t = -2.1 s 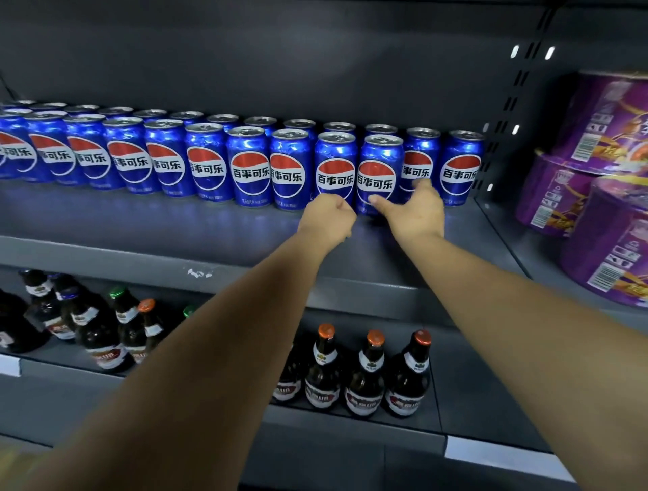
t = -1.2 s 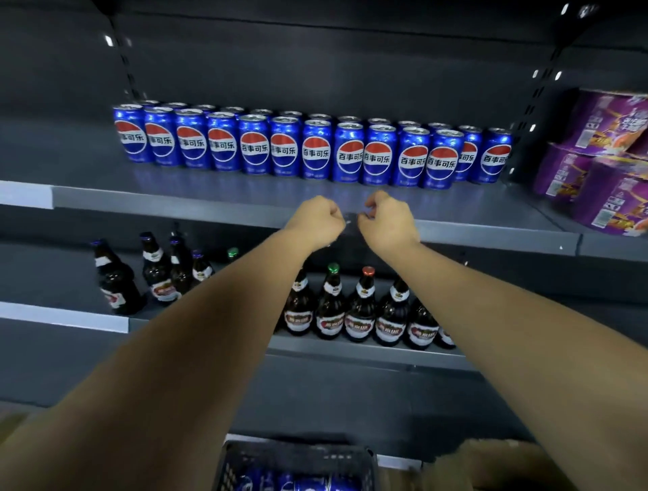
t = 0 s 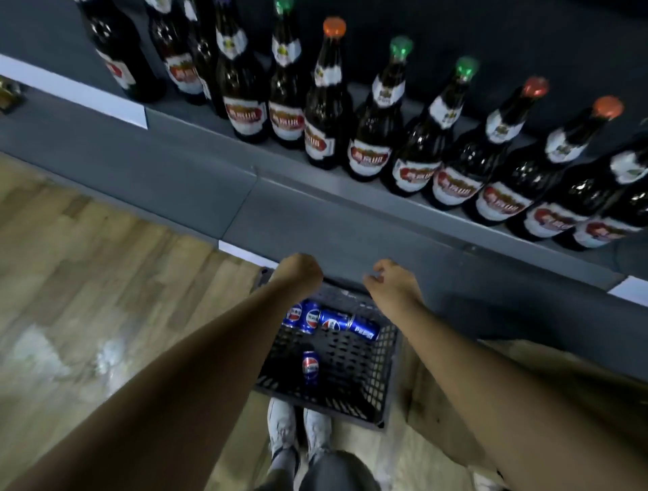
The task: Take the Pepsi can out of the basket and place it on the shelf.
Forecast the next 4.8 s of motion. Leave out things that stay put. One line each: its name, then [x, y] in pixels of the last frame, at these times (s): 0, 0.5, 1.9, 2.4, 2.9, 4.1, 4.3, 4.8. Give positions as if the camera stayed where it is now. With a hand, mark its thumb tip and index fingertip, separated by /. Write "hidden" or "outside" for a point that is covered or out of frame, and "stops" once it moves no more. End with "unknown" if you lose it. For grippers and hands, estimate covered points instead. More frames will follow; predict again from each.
blue Pepsi can: [310, 366] [310, 366] [310, 366] [310, 366] [314, 368] [322, 359] [316, 351] [283, 341]
left hand: [313, 274]/[313, 280] [281, 356]/[280, 359] [276, 359]/[276, 361] [280, 372]/[282, 375] [280, 378]/[284, 374] [266, 358]/[264, 364] [264, 345]/[267, 354] [285, 343]/[299, 330]
right hand: [366, 271]/[374, 266] [350, 353]/[354, 348] [319, 366]/[319, 366] [292, 361]/[317, 350] [305, 361]/[324, 343] [314, 333]/[341, 326] [308, 321]/[333, 313] [278, 294]/[302, 272]

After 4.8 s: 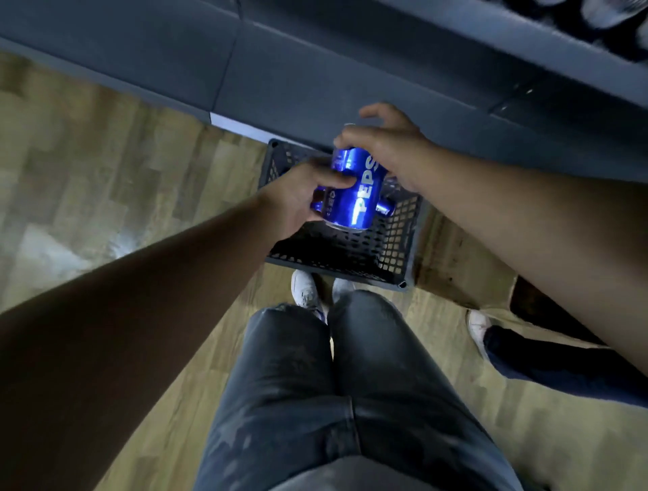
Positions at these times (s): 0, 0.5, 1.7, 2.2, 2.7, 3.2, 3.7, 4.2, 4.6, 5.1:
blue Pepsi can: [354, 185] [506, 86] hidden hidden hidden hidden hidden hidden hidden hidden
left hand: [355, 189]/[365, 176] [532, 155]/[477, 113] unknown
right hand: [332, 137]/[352, 113] outside unknown

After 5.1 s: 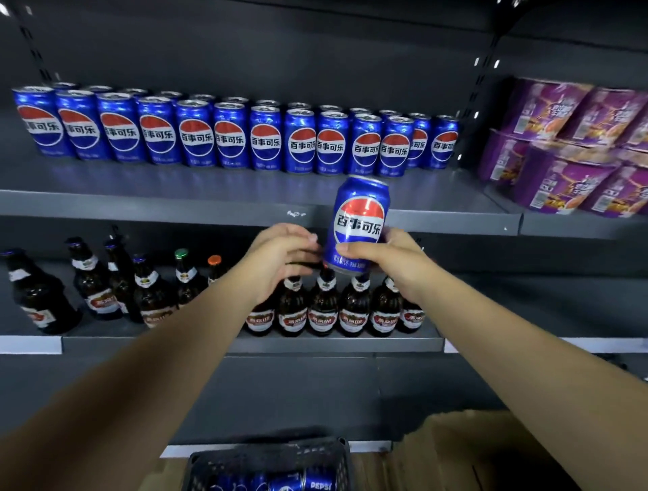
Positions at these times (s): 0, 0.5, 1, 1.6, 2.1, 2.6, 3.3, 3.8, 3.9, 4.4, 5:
blue Pepsi can: [357, 225] [423, 164] [438, 165] [433, 154] [428, 150] stops
left hand: [316, 243]/[313, 239] [373, 187]/[380, 188] [403, 179]/[409, 180] [392, 183]/[400, 185] [380, 179]/[383, 182] [383, 178]/[386, 183] [383, 178]/[387, 182] [380, 178]/[384, 181] [380, 179]/[384, 182] [382, 178]/[386, 181] [383, 183]/[391, 184]
right hand: [333, 252]/[340, 234] [397, 187]/[404, 175] [416, 193]/[422, 173] [415, 177]/[434, 162] [414, 173]/[427, 158] [413, 171]/[427, 157] [417, 172]/[429, 158] [422, 171]/[436, 154] [422, 171]/[439, 153] [415, 169]/[440, 154] [420, 184]/[439, 167]

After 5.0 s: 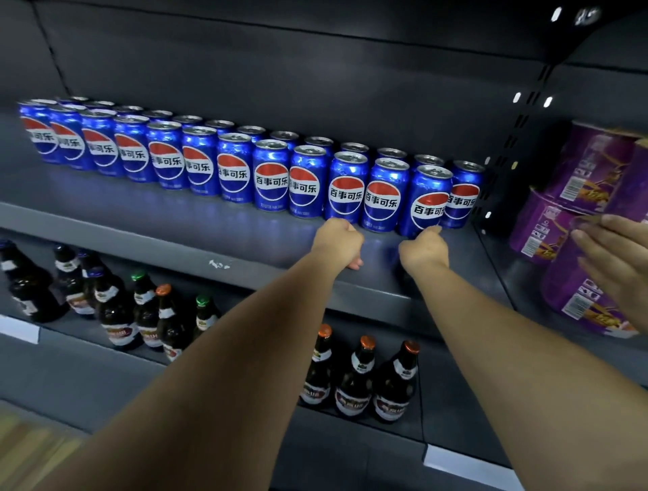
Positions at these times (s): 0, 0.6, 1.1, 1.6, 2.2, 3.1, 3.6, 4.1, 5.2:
left hand: [353, 239]/[359, 243] [291, 240]/[300, 245] [167, 322]/[174, 327] [146, 392]/[157, 394] [145, 487]/[146, 479] unknown
right hand: [409, 246]/[443, 227] [329, 240]/[326, 229] [227, 313]/[236, 291] [170, 410]/[170, 402] outside/[182, 461] outside outside outside outside

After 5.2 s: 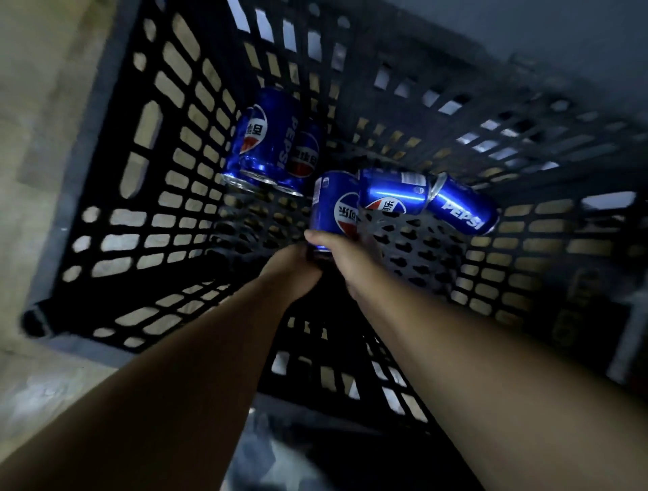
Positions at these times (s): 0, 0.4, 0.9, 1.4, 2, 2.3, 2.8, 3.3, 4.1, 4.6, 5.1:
blue Pepsi can: [335, 212] [420, 239] hidden hidden hidden hidden hidden hidden hidden hidden hidden
left hand: [315, 262]/[317, 262] [297, 334]/[328, 314] unknown
right hand: [296, 232]/[323, 232] [330, 277]/[373, 270] unknown

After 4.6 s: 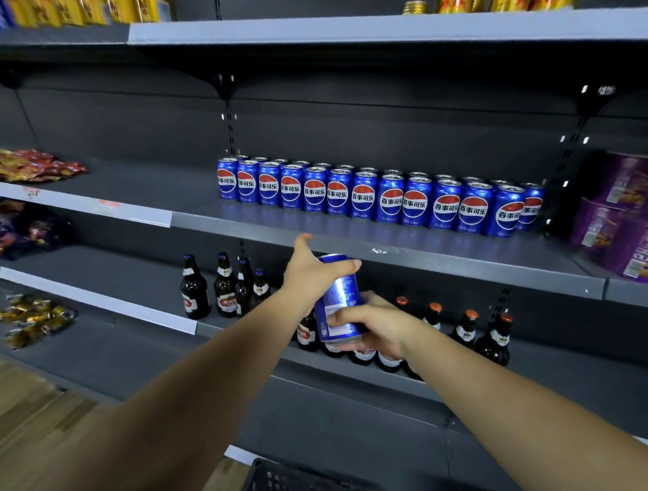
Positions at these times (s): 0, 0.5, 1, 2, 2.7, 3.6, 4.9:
blue Pepsi can: [338, 299] [345, 289] [354, 280] [332, 295] [311, 293] [336, 288] [521, 228]
left hand: [359, 260]/[314, 233] [369, 260]/[339, 252] [371, 250]/[353, 244] [342, 258]/[335, 258] [322, 259]/[316, 262] [318, 284]/[328, 291] [478, 225]/[486, 226]
right hand: [324, 326]/[326, 305] [326, 313]/[348, 287] [327, 306]/[343, 284] [307, 319]/[315, 299] [296, 322]/[300, 304] [317, 309]/[331, 293] [500, 245]/[516, 233]

